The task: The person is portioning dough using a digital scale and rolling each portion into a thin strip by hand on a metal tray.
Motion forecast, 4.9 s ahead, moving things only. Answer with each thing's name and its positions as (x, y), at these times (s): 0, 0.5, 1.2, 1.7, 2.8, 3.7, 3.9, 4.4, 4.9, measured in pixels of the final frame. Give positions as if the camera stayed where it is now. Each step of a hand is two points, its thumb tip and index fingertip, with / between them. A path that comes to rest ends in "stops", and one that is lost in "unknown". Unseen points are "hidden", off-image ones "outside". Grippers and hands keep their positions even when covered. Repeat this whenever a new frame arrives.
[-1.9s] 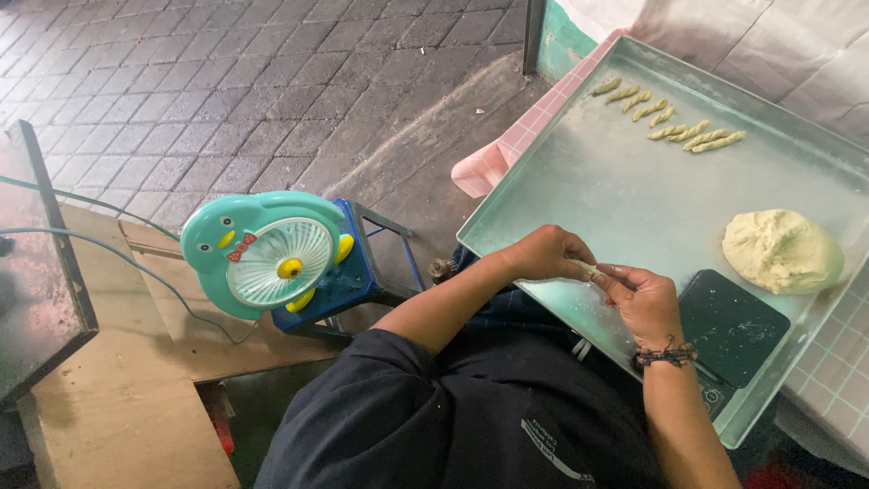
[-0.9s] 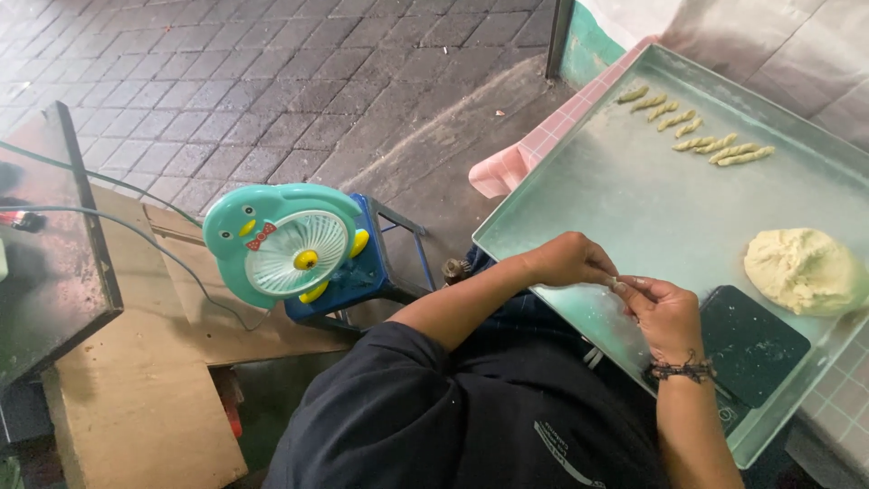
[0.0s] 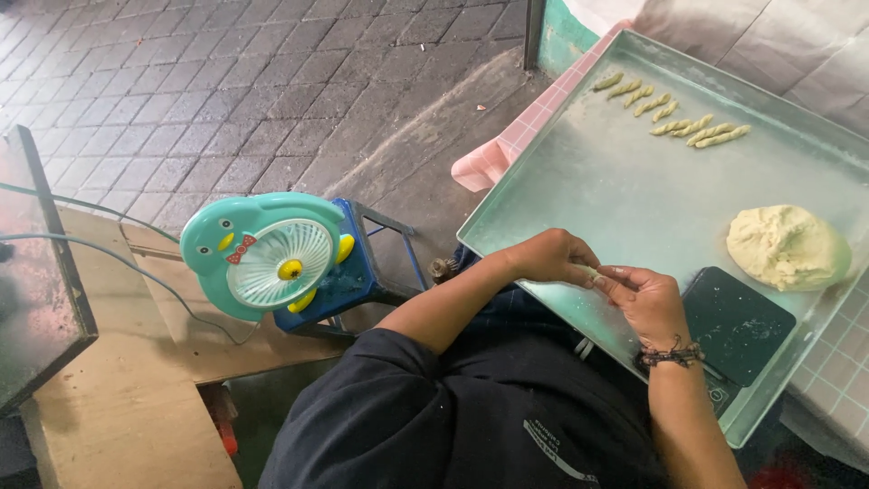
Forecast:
left hand: (593, 286)/(597, 271) (592, 272)/(597, 267) (592, 285)/(596, 270) (594, 282)/(597, 272) (592, 277)/(593, 272) (592, 284)/(593, 275) (592, 280)/(594, 271) (587, 270)/(588, 266) (581, 261)/(585, 255)

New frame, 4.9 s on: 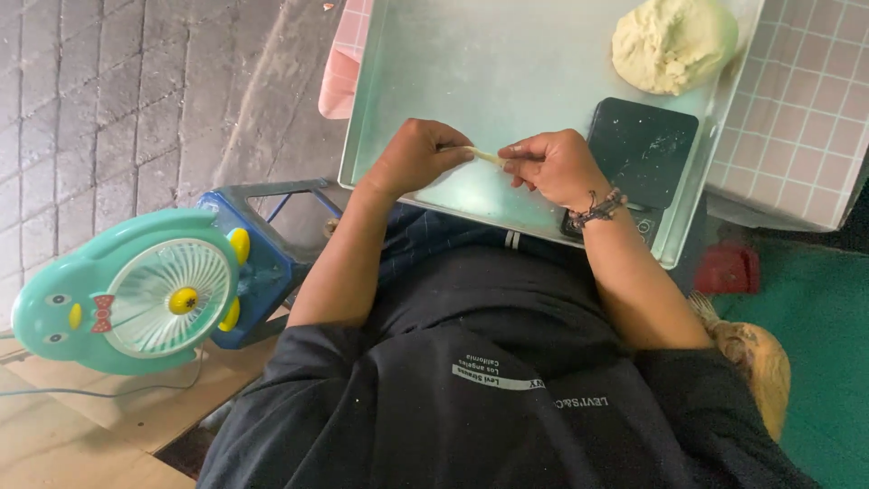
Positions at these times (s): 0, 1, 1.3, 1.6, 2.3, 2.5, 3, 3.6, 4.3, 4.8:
left hand: (471, 156)/(473, 147) (495, 166)/(498, 156) (493, 159)/(497, 150) (498, 161)/(501, 150) (494, 166)/(498, 157) (493, 174)/(496, 161) (488, 168)/(489, 162) stops

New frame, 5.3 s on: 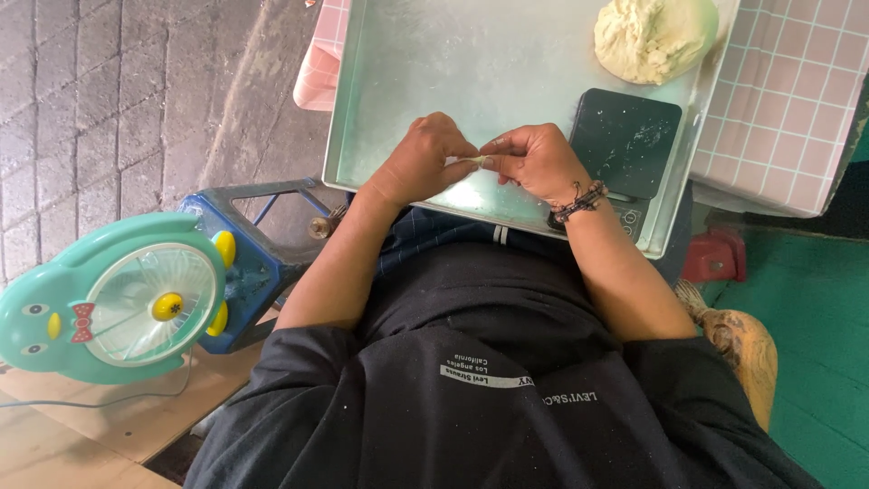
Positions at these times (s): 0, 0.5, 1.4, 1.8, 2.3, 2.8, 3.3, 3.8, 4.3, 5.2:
small strip of dough: (475, 160) (474, 153) (481, 150) (483, 151) (480, 136) (484, 134) (483, 129) (477, 129) (478, 127) (503, 72)
left hand: (476, 166)/(479, 158) (472, 159)/(477, 151) (479, 156)/(482, 146) (481, 158)/(485, 147) (469, 141)/(474, 130) (482, 139)/(488, 129) (476, 139)/(483, 127) (469, 133)/(475, 123) (456, 127)/(467, 111) (491, 98)/(497, 88)
right hand: (483, 164)/(484, 150) (487, 156)/(490, 142) (486, 153)/(487, 135) (485, 157)/(488, 135) (482, 142)/(488, 128) (483, 138)/(489, 126) (485, 137)/(492, 122) (479, 141)/(485, 127) (493, 138)/(498, 127) (513, 72)/(510, 44)

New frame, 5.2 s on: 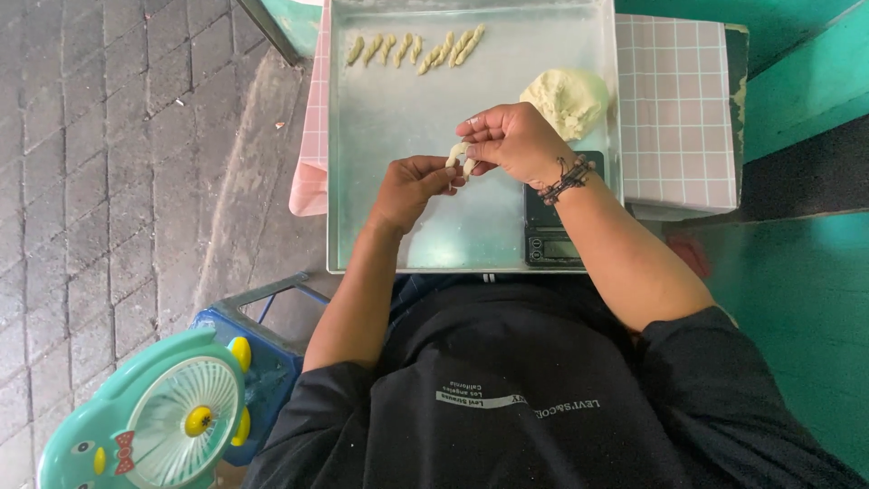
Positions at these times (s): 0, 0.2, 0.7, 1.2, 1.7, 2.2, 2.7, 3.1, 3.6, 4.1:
small strip of dough: (459, 153) (461, 154) (451, 161) (456, 165) (452, 173) (451, 178) (451, 179) (451, 176) (452, 178) (456, 183)
left hand: (454, 174)/(457, 165) (460, 176)/(465, 169) (465, 175)/(456, 156) (461, 175)/(458, 162) (452, 182)/(455, 178) (447, 183)/(449, 184) (455, 187)/(454, 183) (453, 186)/(451, 175) (444, 168)/(451, 176) (460, 196)/(451, 186)
right hand: (467, 153)/(460, 134) (465, 153)/(458, 134) (460, 161)/(458, 147) (467, 159)/(464, 151) (460, 181)/(454, 164) (462, 183)/(457, 166) stops

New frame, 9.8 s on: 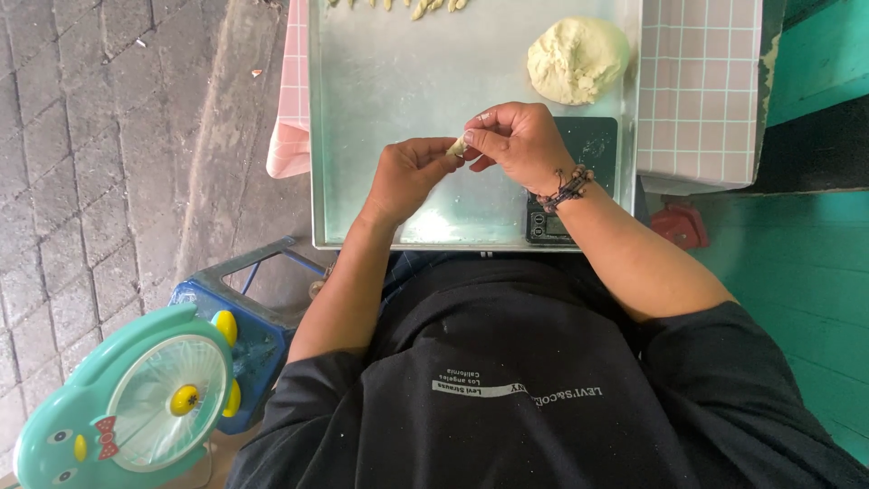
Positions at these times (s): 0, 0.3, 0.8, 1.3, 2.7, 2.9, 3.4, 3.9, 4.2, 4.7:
left hand: (462, 159)/(462, 143) (450, 164)/(459, 149) (459, 174)/(460, 158) (457, 161)/(452, 152) (451, 168)/(447, 159) (451, 175)/(452, 160) (461, 170)/(455, 159) (462, 165)/(458, 146) (460, 164)/(455, 146) (453, 166)/(452, 153)

